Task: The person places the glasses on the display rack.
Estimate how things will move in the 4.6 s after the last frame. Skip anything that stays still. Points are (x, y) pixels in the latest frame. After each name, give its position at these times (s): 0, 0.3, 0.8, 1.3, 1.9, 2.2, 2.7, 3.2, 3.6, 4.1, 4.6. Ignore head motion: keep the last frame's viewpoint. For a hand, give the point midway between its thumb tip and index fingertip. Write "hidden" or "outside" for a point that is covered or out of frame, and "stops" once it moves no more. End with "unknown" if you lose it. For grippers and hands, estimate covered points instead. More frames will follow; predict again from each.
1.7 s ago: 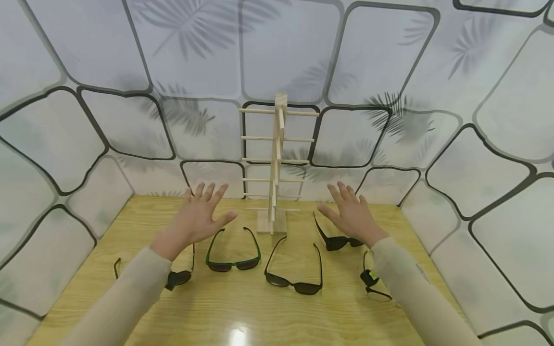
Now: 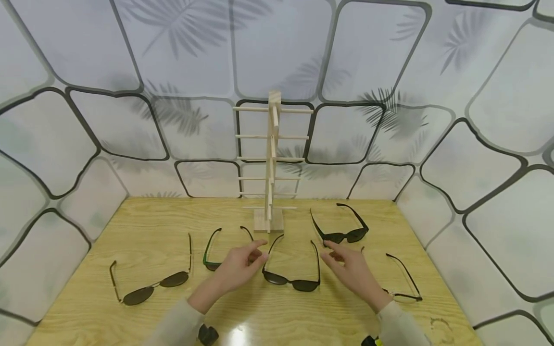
black thin-framed sunglasses: (291, 281) (291, 281) (291, 281) (291, 280) (292, 280) (292, 279) (290, 275) (283, 266) (279, 257) (275, 247) (273, 241)
left hand: (270, 248) (270, 252) (270, 259) (271, 261) (271, 262) (271, 261) (267, 258) (259, 249) (254, 241) (249, 232) (247, 226)
right hand: (322, 247) (320, 255) (316, 265) (315, 266) (317, 263) (317, 260) (313, 253) (308, 243) (304, 235) (300, 227) (299, 221)

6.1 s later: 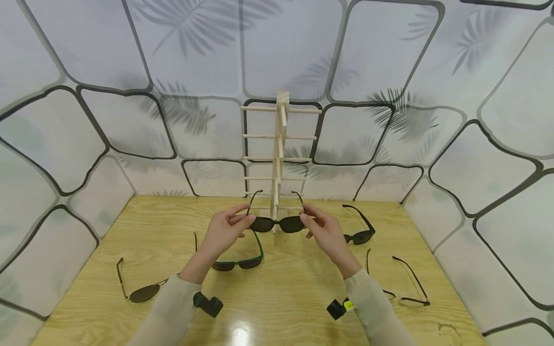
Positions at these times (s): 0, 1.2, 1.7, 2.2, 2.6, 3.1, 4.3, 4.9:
left hand: (253, 210) (254, 207) (254, 206) (253, 205) (253, 204) (254, 204) (219, 231) (215, 242)
right hand: (302, 210) (300, 207) (300, 206) (299, 205) (299, 204) (299, 203) (296, 231) (272, 246)

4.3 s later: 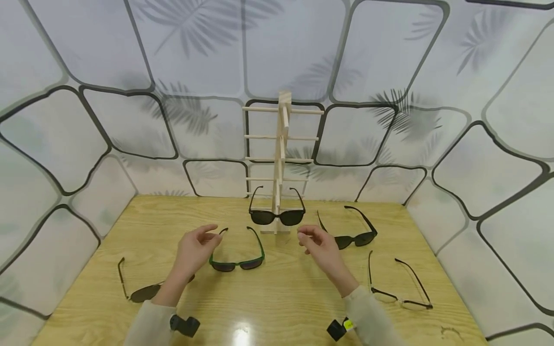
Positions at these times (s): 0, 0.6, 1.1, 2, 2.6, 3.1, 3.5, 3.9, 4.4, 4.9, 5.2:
green-framed sunglasses: (237, 263) (237, 263) (237, 263) (237, 263) (231, 259) (229, 254) (234, 245) (239, 237) (252, 227) (264, 219) (273, 216)
left hand: (220, 231) (216, 243) (218, 248) (218, 253) (209, 248) (205, 241) (208, 233) (214, 225) (226, 214) (240, 205) (245, 201)
right hand: (297, 233) (273, 247) (262, 251) (257, 250) (253, 243) (253, 237) (258, 228) (266, 221) (281, 213) (293, 208) (298, 206)

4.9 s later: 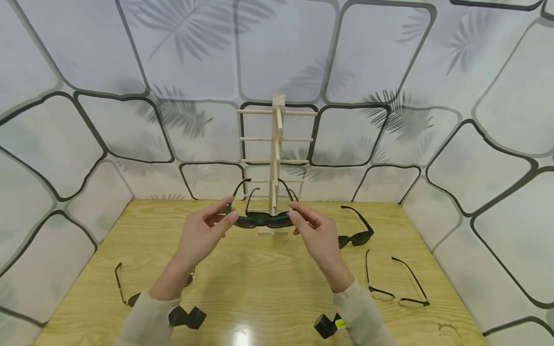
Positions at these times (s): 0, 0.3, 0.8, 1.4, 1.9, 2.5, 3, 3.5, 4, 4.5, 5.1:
green-framed sunglasses: (261, 220) (269, 216) (273, 213) (273, 210) (274, 208) (274, 206) stops
left hand: (236, 206) (241, 203) (247, 200) (249, 199) (251, 198) (252, 196) stops
right hand: (289, 209) (294, 206) (299, 203) (300, 201) (299, 200) (299, 198) stops

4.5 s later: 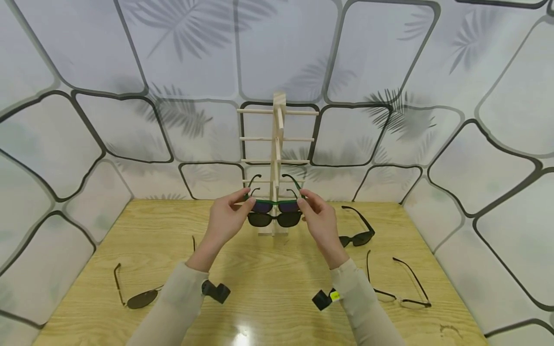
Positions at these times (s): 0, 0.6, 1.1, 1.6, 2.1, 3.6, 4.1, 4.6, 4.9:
left hand: (253, 193) (252, 193) (252, 193) (225, 206) (171, 244) (123, 287) (127, 289) (133, 290) (134, 288)
right hand: (299, 194) (299, 194) (300, 194) (300, 203) (254, 239) (193, 273) (186, 276) (187, 276) (189, 272)

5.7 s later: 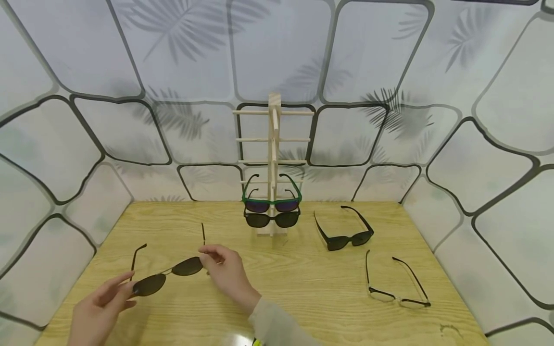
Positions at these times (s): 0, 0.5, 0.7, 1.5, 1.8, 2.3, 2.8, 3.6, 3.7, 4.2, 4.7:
metal aviator sunglasses: (168, 272) (178, 260) (181, 256) (203, 235) (216, 225) (229, 218) (247, 210) (263, 194) (264, 194) (267, 190) (271, 187)
left hand: (140, 276) (147, 261) (149, 258) (169, 234) (181, 222) (194, 213) (211, 202) (229, 188) (230, 187) (234, 185) (237, 181)
right hand: (200, 253) (211, 241) (214, 238) (239, 217) (254, 210) (268, 205) (284, 199) (299, 189) (299, 188) (301, 186) (303, 184)

